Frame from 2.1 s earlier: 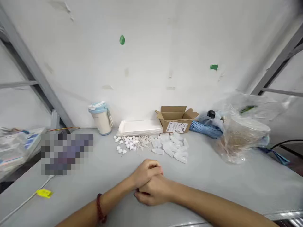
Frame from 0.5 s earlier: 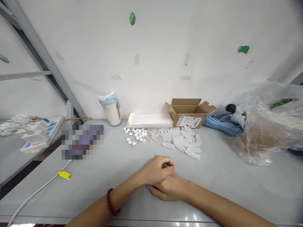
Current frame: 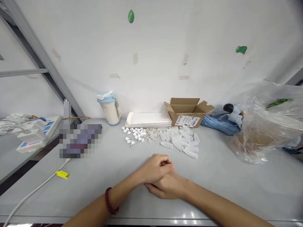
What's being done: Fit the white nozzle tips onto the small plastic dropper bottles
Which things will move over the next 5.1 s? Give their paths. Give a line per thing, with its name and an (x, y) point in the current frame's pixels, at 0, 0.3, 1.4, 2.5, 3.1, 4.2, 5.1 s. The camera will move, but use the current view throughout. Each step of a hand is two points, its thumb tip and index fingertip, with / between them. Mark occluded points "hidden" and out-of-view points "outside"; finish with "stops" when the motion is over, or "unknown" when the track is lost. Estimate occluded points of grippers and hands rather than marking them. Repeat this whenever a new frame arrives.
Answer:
small translucent plastic bottle: (166, 144) (166, 144) (164, 144) (162, 144) (161, 146) (160, 151) (151, 147)
thin white nozzle tip: hidden hidden (150, 137) (154, 142) (157, 143) (158, 147) hidden
left hand: (172, 167)/(174, 171) (173, 166)/(174, 172) (150, 141)/(152, 142) (154, 142)/(156, 142) (157, 144)/(161, 143) (158, 147)/(163, 145) (155, 151)/(156, 139)
right hand: (149, 184)/(145, 180) (149, 184)/(146, 181) (164, 150)/(164, 153) (165, 149)/(163, 141) (164, 152)/(161, 141) (162, 151)/(159, 144) (161, 153)/(158, 146)

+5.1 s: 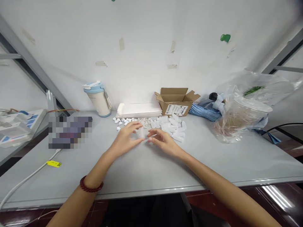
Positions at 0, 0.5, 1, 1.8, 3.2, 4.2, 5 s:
small translucent plastic bottle: (141, 133) (124, 147) (125, 145) (125, 146) hidden hidden hidden
small translucent plastic bottle: hidden hidden hidden (154, 127) (156, 127) (152, 134) (153, 138)
thin white nozzle tip: hidden hidden hidden (139, 121) (146, 123) (146, 128) (148, 130)
left hand: (145, 136)/(145, 126) (121, 153)/(128, 144) (124, 152)/(130, 140) (136, 126)/(140, 130) (147, 125)/(147, 121) (149, 127)/(152, 133) (151, 133)/(153, 139)
right hand: (150, 138)/(148, 132) (160, 132)/(158, 131) (158, 134)/(157, 133) (154, 135)/(151, 128) (157, 129)/(162, 127) (150, 139)/(153, 136) (153, 144)/(153, 142)

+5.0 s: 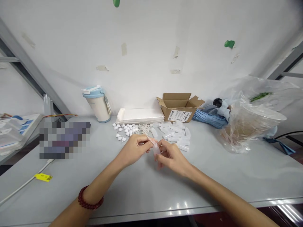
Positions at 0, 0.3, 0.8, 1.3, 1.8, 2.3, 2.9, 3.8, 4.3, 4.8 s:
small translucent plastic bottle: (156, 149) (157, 152) (155, 145) (156, 142) (157, 142) (158, 137) (154, 147) (132, 156) (131, 153) (132, 160)
thin white nozzle tip: (151, 140) (153, 145) (150, 139) (153, 138) (153, 136) hidden hidden hidden hidden hidden
left hand: (154, 143)/(156, 151) (155, 147)/(157, 153) (155, 141)/(154, 144) (156, 141)/(158, 144) (157, 140)/(157, 145) (149, 136)/(151, 132) (154, 151)/(157, 141) (131, 162)/(133, 149) (135, 158)/(137, 143) (137, 134)/(147, 131)
right hand: (156, 156)/(156, 153) (156, 155)/(158, 159) (156, 150)/(154, 139) (155, 147)/(154, 138) (155, 148)/(154, 138) (156, 145)/(158, 140) (152, 147)/(152, 142) (138, 186)/(134, 153) (138, 187)/(133, 156) (153, 142)/(152, 136)

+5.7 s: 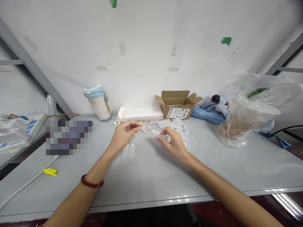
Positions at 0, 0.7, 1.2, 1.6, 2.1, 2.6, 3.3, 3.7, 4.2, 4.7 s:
small translucent plastic bottle: (157, 132) (153, 138) (153, 138) (152, 141) (152, 138) (152, 139) (154, 141) (144, 144) (136, 150) (135, 150)
thin white nozzle tip: (141, 128) (147, 132) (149, 136) (148, 137) (147, 133) (148, 133) hidden hidden hidden hidden
left hand: (142, 128)/(141, 126) (148, 134)/(148, 133) (150, 136)/(151, 136) (150, 136)/(150, 140) (149, 129)/(149, 138) (149, 134)/(150, 137) (155, 147)/(155, 135) (145, 149)/(147, 138) (136, 157)/(139, 147) (135, 156)/(139, 147)
right hand: (158, 136)/(161, 136) (154, 141)/(154, 136) (154, 142)/(153, 137) (152, 144)/(149, 139) (154, 138)/(151, 137) (155, 137)/(152, 138) (155, 136)/(152, 139) (148, 146)/(145, 143) (143, 168)/(138, 145) (143, 170)/(138, 147)

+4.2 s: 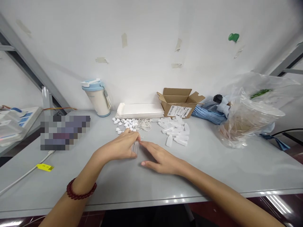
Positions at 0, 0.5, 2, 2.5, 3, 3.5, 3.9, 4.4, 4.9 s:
small translucent plastic bottle: (169, 141) (169, 141) (167, 135) (165, 133) (160, 130) (159, 132) (156, 134) (154, 135) (153, 135)
thin white nozzle tip: hidden hidden (142, 125) (140, 114) (141, 114) (143, 128) (146, 129) stops
left hand: (135, 155)/(138, 145) (134, 154)/(138, 145) (140, 130)/(145, 129) (134, 123)/(139, 114) (137, 123)/(141, 115) (144, 129)/(144, 129) (144, 129)/(147, 131) (146, 132)/(150, 134) (150, 132)/(151, 130)
right hand: (142, 166)/(138, 143) (142, 168)/(137, 145) (164, 139)/(166, 144) (163, 139)/(161, 141) (162, 137)/(156, 132) (160, 137)/(157, 126) (159, 139)/(154, 130) (158, 141)/(151, 128) (157, 141)/(150, 130)

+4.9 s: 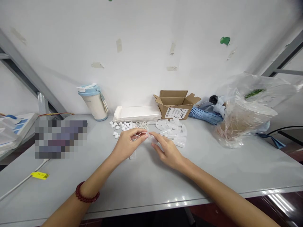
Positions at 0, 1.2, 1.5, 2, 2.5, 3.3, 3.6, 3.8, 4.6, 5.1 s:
small translucent plastic bottle: (150, 138) (150, 141) (151, 141) (139, 150) (138, 151) (141, 151) stops
small translucent plastic bottle: hidden hidden hidden hidden hidden (163, 131) (161, 131) (158, 131) (155, 134) (153, 136)
thin white nozzle tip: hidden hidden hidden hidden hidden hidden hidden (135, 127) (144, 132) (144, 133)
left hand: (147, 135)/(148, 132) (152, 145)/(154, 135) (149, 144)/(155, 135) (137, 156)/(141, 146) (134, 158)/(141, 147) (135, 132)/(139, 130) (136, 133)/(138, 132) (137, 132)/(138, 128) (145, 131)/(146, 132) (146, 133)/(145, 135)
right hand: (154, 144)/(147, 133) (154, 139)/(151, 135) (153, 141)/(151, 135) (152, 143)/(151, 139) (152, 145)/(149, 145) (166, 136)/(160, 132) (167, 135)/(157, 134) (165, 134)/(155, 133) (155, 137)/(159, 134) (155, 139)/(159, 136)

